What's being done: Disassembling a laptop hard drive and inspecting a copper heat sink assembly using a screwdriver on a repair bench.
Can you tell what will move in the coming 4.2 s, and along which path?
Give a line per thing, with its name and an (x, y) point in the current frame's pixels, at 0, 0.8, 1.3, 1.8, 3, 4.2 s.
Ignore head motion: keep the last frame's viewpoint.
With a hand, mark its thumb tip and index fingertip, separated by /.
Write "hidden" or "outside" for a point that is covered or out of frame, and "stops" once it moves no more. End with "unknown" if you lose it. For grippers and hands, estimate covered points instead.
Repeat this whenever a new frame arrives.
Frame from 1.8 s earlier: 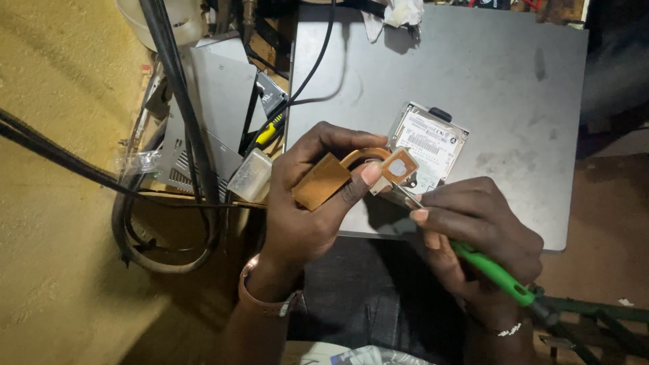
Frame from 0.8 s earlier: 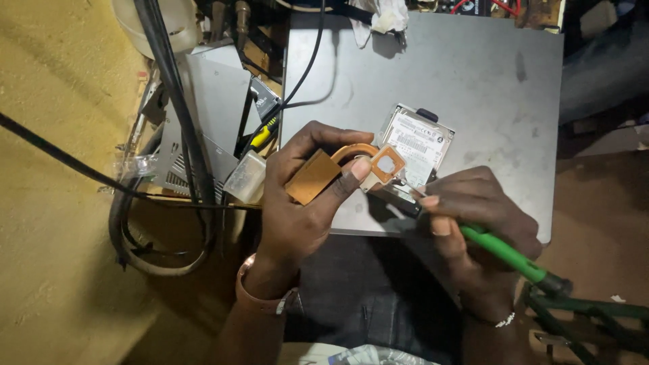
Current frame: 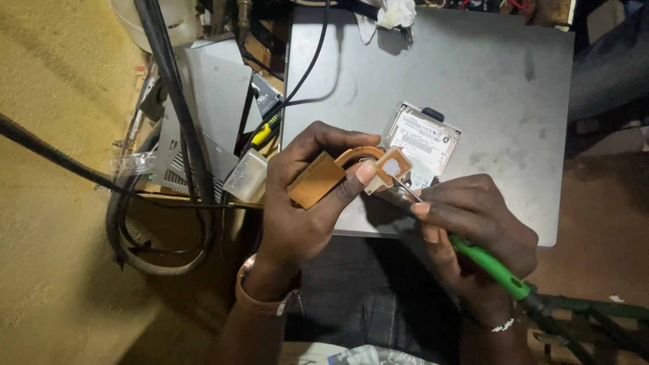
green-handled screwdriver: (471, 250) (454, 256) (456, 253) (449, 252) (453, 255) (444, 247)
right hand: (433, 224)/(419, 213) (424, 242)/(413, 211) (420, 228)/(409, 213) (406, 227)/(402, 211) (415, 233)/(405, 217) (420, 237)/(409, 211)

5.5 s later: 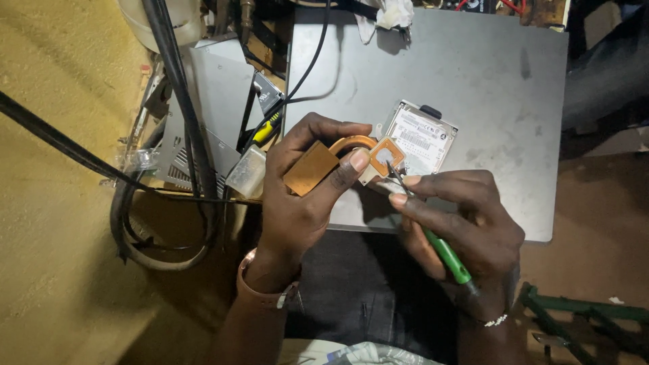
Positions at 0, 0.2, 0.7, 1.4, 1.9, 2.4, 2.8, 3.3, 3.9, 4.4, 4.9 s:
right hand: (398, 211)/(397, 201) (400, 212)/(396, 201) (408, 214)/(401, 200) stops

